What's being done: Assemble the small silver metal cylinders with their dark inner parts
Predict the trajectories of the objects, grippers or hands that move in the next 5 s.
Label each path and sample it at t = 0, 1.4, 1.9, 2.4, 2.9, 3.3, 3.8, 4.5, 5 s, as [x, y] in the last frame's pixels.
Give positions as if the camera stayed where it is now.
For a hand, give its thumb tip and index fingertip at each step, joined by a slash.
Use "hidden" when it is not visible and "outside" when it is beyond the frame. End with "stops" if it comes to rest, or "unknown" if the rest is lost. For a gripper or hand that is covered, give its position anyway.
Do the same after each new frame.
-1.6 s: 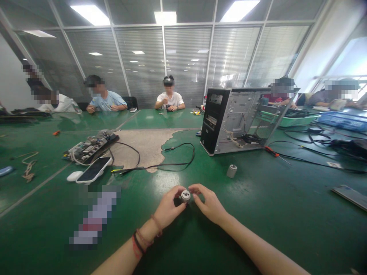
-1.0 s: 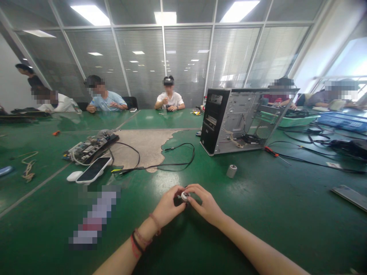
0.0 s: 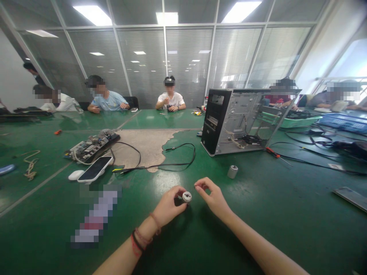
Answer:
silver metal cylinder with white end: [187, 198] [187, 199] [197, 188] [252, 188] [252, 191] stops
small dark inner part: hidden hidden [195, 198] [195, 198] [195, 198] [200, 193] [207, 186] [255, 184] hidden
left hand: [185, 205]/[189, 196] [180, 205]/[186, 195] [179, 203]/[184, 195] [179, 200]/[184, 196] [180, 198]/[183, 196] stops
right hand: [197, 188]/[195, 188] [189, 207]/[186, 193] [199, 191]/[199, 183] [253, 189]/[253, 184] [239, 185]/[239, 172] [195, 205]/[194, 199] [212, 189]/[208, 188] [259, 187]/[256, 183] [257, 189]/[254, 185]

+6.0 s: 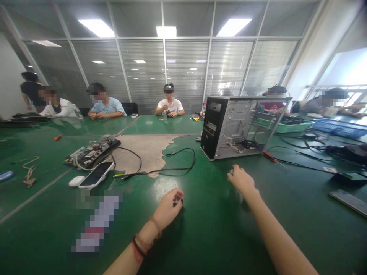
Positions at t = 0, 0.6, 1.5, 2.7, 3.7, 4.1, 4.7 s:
silver metal cylinder with white end: [231, 176] [229, 173] [190, 199] [188, 203] stops
left hand: [181, 201]/[185, 198] [182, 202]/[187, 198] [185, 205]/[188, 196] [187, 198]/[186, 194] [185, 196]/[187, 196] [185, 197]/[187, 194] [185, 199]/[187, 190]
right hand: [230, 173]/[234, 167] [228, 175]/[228, 170] [195, 202]/[192, 187] [192, 214]/[186, 193] [191, 211]/[185, 196] [190, 212]/[185, 196] [191, 217]/[185, 192]

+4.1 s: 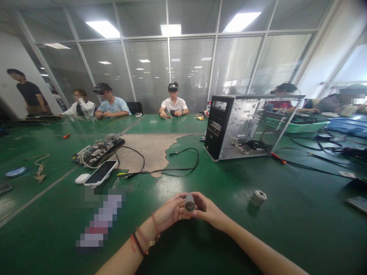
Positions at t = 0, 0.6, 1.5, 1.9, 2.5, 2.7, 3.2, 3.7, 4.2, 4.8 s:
left hand: [187, 199]/[190, 196] [188, 201]/[190, 192] [192, 209]/[188, 188] [191, 210]/[190, 186] [190, 206]/[192, 196] [190, 207]/[192, 198] [192, 211]/[193, 202] [187, 209]/[189, 195] [178, 198]/[180, 189] [180, 197]/[181, 189]
right hand: [192, 215]/[188, 198] [193, 220]/[187, 194] [196, 213]/[189, 194] [197, 211]/[191, 194] [196, 210]/[191, 191] [196, 210]/[192, 191] [196, 207]/[191, 193] [194, 204]/[189, 200] [192, 203]/[189, 203] [196, 196]/[194, 196]

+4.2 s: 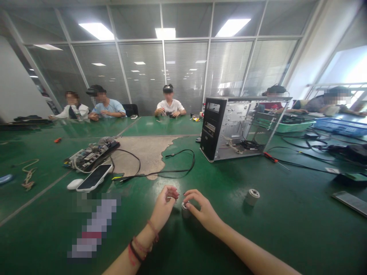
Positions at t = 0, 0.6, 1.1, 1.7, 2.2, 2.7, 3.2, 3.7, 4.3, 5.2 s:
silver metal cylinder with white end: [186, 210] [186, 210] [186, 210] [186, 210] [186, 208] [186, 209] [195, 194] [231, 173] [231, 175] [230, 176]
right hand: [188, 205]/[184, 204] [192, 197]/[189, 198] [198, 205]/[196, 206] [200, 198]/[195, 196] [188, 217]/[183, 201] [188, 216]/[184, 203] [195, 197]/[194, 191] [228, 171]/[233, 169] [229, 174]/[232, 171] [198, 210]/[196, 204]

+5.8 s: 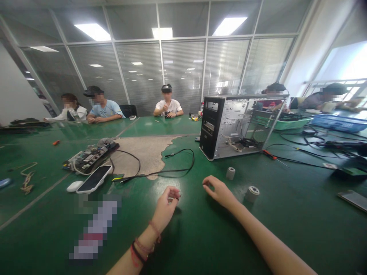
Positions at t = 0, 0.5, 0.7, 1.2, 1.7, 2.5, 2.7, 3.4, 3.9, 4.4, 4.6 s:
silver metal cylinder with white end: [252, 194] [252, 194] [252, 194] [252, 194] [250, 193] [227, 189] [207, 194] [192, 207] [191, 207] [187, 205] [187, 206]
left hand: [176, 201]/[178, 194] [177, 202]/[180, 195] [177, 202]/[180, 195] [177, 202]/[179, 195] [175, 202]/[178, 195] [176, 202]/[179, 195] [177, 202]/[180, 195] [187, 213]/[190, 202] [190, 213]/[191, 206] [189, 208]/[186, 201] [189, 207]/[187, 202]
right hand: [207, 186]/[205, 185] [234, 168]/[233, 166] [234, 169]/[232, 168] [232, 168]/[233, 166] [247, 191]/[248, 186] [228, 190]/[228, 188] [208, 199]/[205, 191] [190, 216]/[189, 210] [191, 217]/[187, 208] [193, 212]/[190, 197] [195, 211]/[190, 193]

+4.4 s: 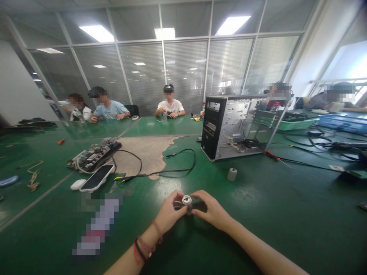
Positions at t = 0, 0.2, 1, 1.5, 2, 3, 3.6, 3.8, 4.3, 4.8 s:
silver metal cylinder with white end: [187, 205] [187, 206] [189, 210] [188, 209] [189, 207] [186, 208] [188, 212] [188, 213] [187, 204] [188, 205]
left hand: [190, 208]/[187, 201] [190, 207]/[188, 202] [188, 205]/[186, 200] [187, 202]/[187, 199] [187, 203]/[189, 199] [185, 201]/[187, 198] [191, 206]/[185, 197] [191, 208]/[185, 197] [191, 210]/[187, 193] [190, 210]/[189, 194]
right hand: [194, 212]/[191, 197] [196, 212]/[191, 193] [193, 222]/[188, 197] [192, 217]/[188, 201] [193, 210]/[188, 199] [192, 215]/[188, 198] [194, 207]/[187, 199] [195, 207]/[187, 199] [196, 209]/[188, 200] [196, 211]/[189, 203]

